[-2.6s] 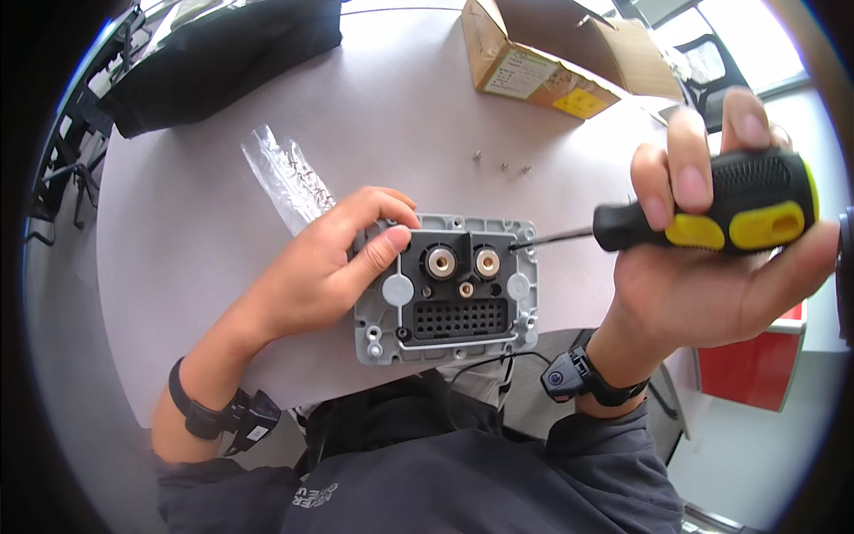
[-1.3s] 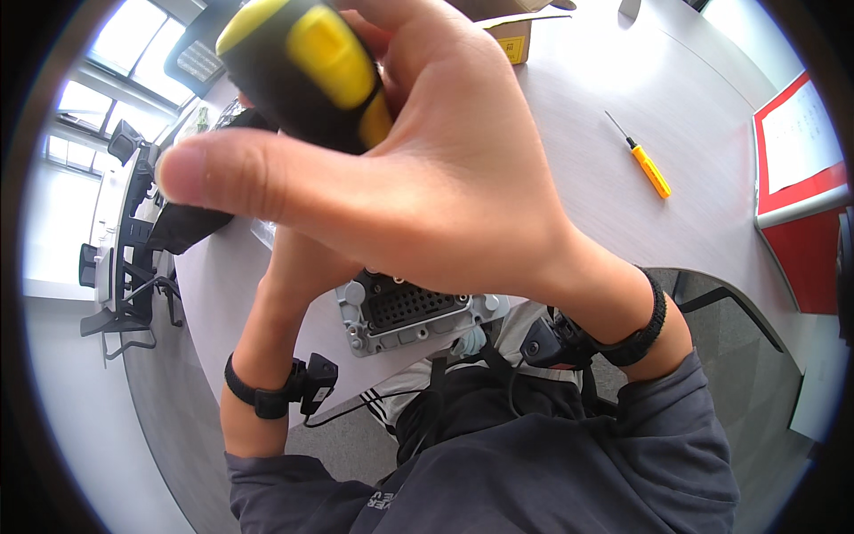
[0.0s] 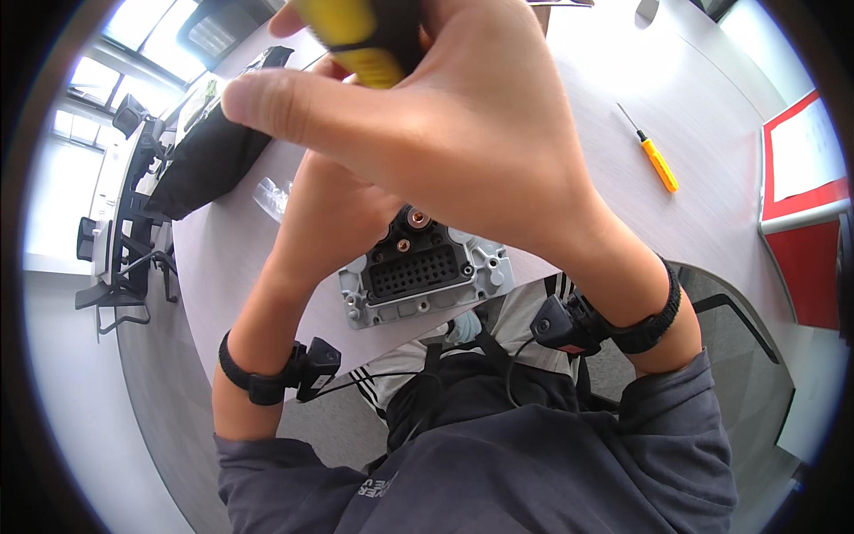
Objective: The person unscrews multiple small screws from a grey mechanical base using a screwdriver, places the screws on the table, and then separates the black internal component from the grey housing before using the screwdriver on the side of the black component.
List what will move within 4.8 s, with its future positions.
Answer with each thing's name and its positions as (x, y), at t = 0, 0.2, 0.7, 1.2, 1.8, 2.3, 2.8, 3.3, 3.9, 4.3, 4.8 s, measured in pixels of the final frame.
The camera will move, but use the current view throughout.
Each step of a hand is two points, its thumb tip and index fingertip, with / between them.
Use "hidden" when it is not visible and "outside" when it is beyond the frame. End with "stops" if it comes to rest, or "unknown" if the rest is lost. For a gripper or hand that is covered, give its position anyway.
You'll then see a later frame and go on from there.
black and yellow screwdriver: (371, 40) (363, 31) (400, 48) (367, 58) (352, 62) (353, 57) (400, 52) (397, 57) (465, 59) (442, 47) (430, 46)
left hand: (425, 189)/(422, 160) (430, 164)/(430, 135) (440, 172)/(432, 130) (441, 174)/(428, 137) (437, 166)/(425, 138) (446, 177)/(426, 142) (455, 179)/(420, 152) (462, 184)/(426, 161) (443, 203)/(456, 195) (445, 201)/(460, 190) (451, 212)/(463, 191)
right hand: (273, 106)/outside (283, 100)/outside (278, 99)/outside (255, 96)/outside (257, 101)/outside (250, 81)/outside (278, 74)/(315, 5) (282, 94)/(308, 23) (427, 87)/(450, 6) (483, 33)/(409, 32) (470, 31)/(422, 46)

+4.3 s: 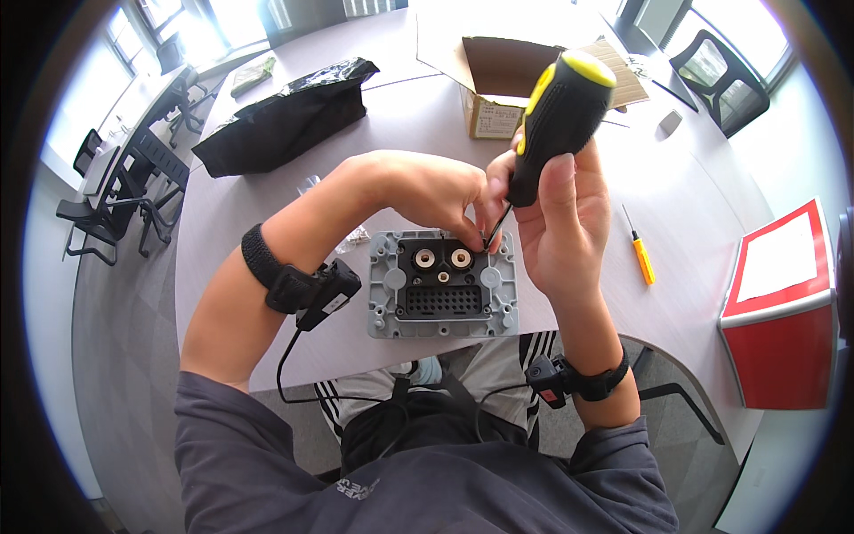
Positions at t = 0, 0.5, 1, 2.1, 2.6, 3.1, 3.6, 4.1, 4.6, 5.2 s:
black and yellow screwdriver: (547, 144) (536, 137) (578, 141) (687, 131) (610, 72) (604, 73) (586, 53) (620, 21) (600, 18) (612, 28)
small silver screw: (484, 248) hidden hidden (359, 65) hidden hidden hidden hidden (276, 15) (263, 14)
left hand: (476, 249)/(487, 243) (482, 259)/(490, 245) (490, 257)/(493, 237) (358, 105)/(338, 44) (309, 23)/outside (355, 43)/(364, 17) (371, 65)/(340, 47) (265, 11)/(318, 8) (231, 35)/outside (219, 28)/outside
right hand: (580, 150)/(525, 120) (569, 142)/(526, 133) (611, 148)/(535, 120) (728, 90)/(678, 116) (659, 37)/(612, 57) (647, 35)/(603, 55) (654, 28)/(596, 44) (635, 85)/(621, 46) (638, 26)/(594, 31) (703, 47)/(602, 18)

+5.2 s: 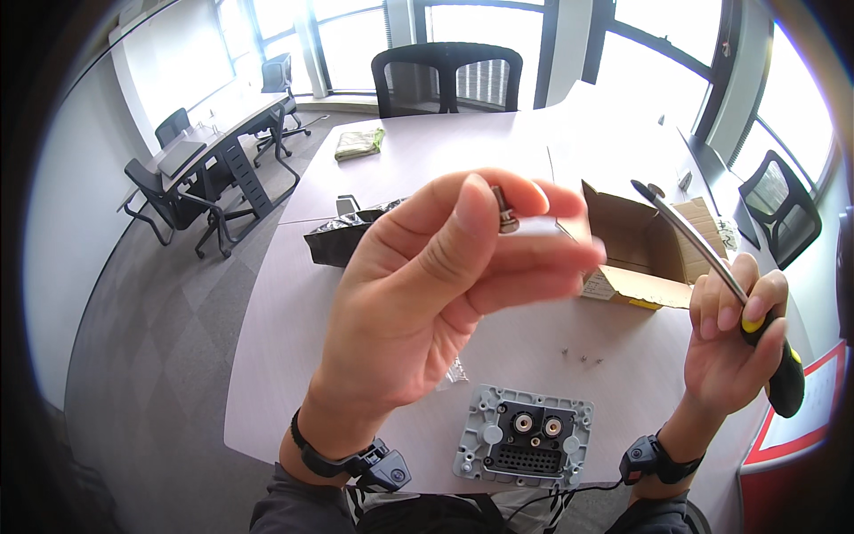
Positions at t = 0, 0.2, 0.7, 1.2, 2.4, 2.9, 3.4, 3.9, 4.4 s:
black and yellow screwdriver: (747, 307) (748, 307) (702, 340) (716, 334) (710, 331) (707, 325) (711, 322) (713, 336) (696, 366)
small silver screw: (504, 214) (559, 239) (623, 329) (625, 341) (628, 345) (634, 338) (638, 362) (620, 323) (610, 322)
left hand: (431, 184)/(518, 183) (498, 211)/(577, 211) (592, 337)/(612, 308) (606, 353)/(619, 319) (596, 345)/(612, 325) (598, 339)/(619, 326) (610, 362)/(621, 341) (594, 333)/(603, 307) (577, 327)/(591, 310)
right hand: (795, 344)/(744, 291) (793, 355)/(738, 294) (614, 358)/(684, 333) (634, 355)/(703, 330) (617, 366)/(699, 332) (617, 368)/(694, 322) (620, 392)/(703, 326) (633, 343)/(698, 330) (604, 351)/(670, 362)

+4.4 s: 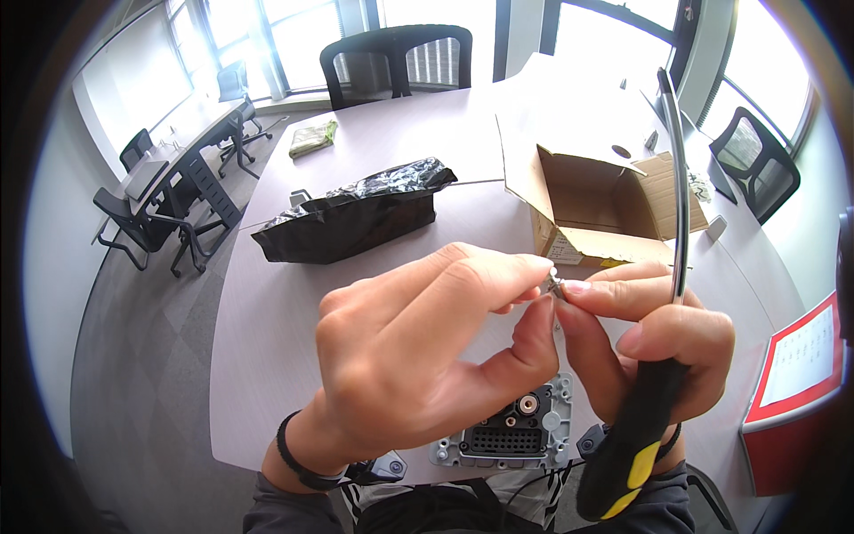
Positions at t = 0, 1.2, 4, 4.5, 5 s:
black and yellow screwdriver: (671, 327) (644, 293) hidden hidden hidden
small silver screw: (555, 283) (540, 252) (515, 309) stops
left hand: (519, 294)/(528, 271) (527, 271)/(530, 249) (515, 251)/(504, 258) (447, 285)/(441, 317) (459, 354)/(460, 355)
right hand: (556, 318)/(636, 325) (552, 264)/(597, 244) unknown

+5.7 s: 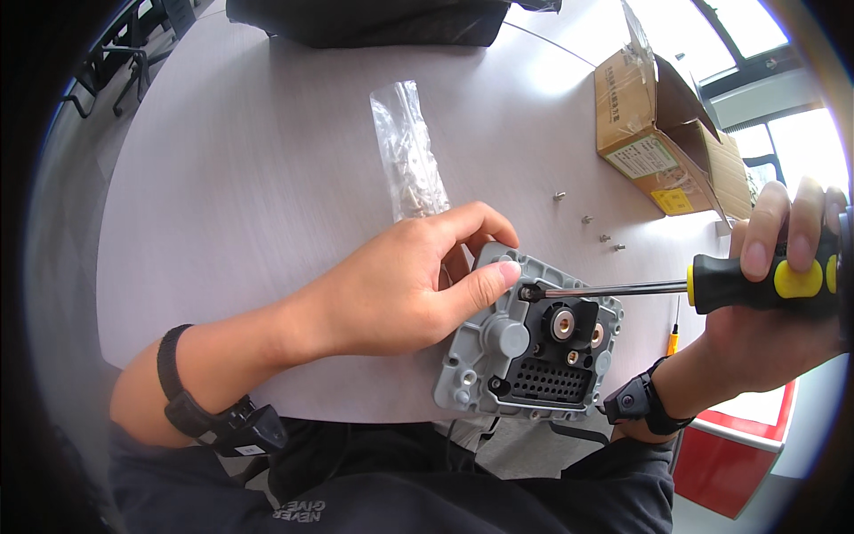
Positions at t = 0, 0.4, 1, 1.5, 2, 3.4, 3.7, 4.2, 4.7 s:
black and yellow screwdriver: (714, 284) (701, 294) (732, 315) (728, 336) (731, 315) (696, 338) (723, 274) (698, 304) (692, 327)
left hand: (510, 282)/(504, 255) (506, 286)/(500, 262) (519, 280)/(511, 255) (517, 280)/(510, 257) (518, 279)/(510, 255) (507, 270)/(509, 238) (506, 286)/(506, 237) (509, 286)/(508, 240) (502, 295)/(506, 252)

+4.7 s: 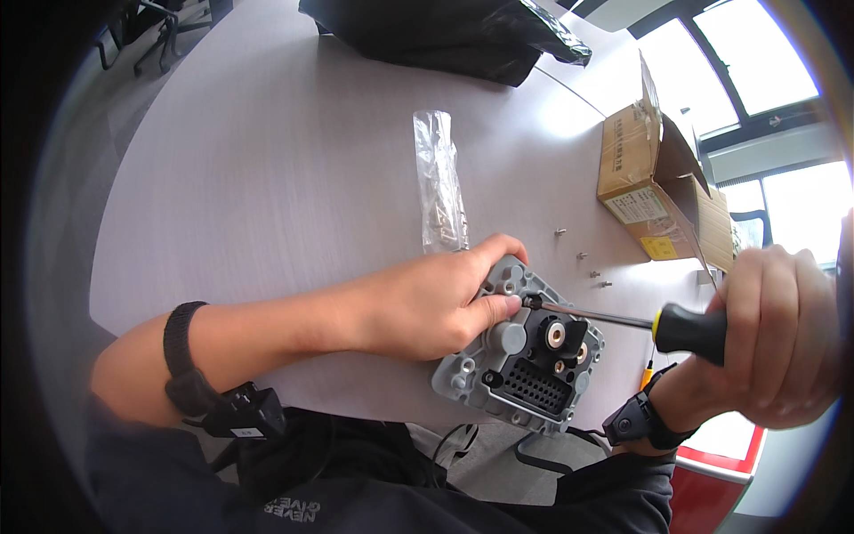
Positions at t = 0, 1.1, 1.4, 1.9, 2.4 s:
black and yellow screwdriver: (678, 330) (682, 322) (691, 301) (678, 271) (718, 236)
left hand: (512, 306)/(516, 270) (505, 304)/(512, 268) (511, 305)/(515, 272) (515, 304)/(517, 263) (614, 302)/(619, 224)

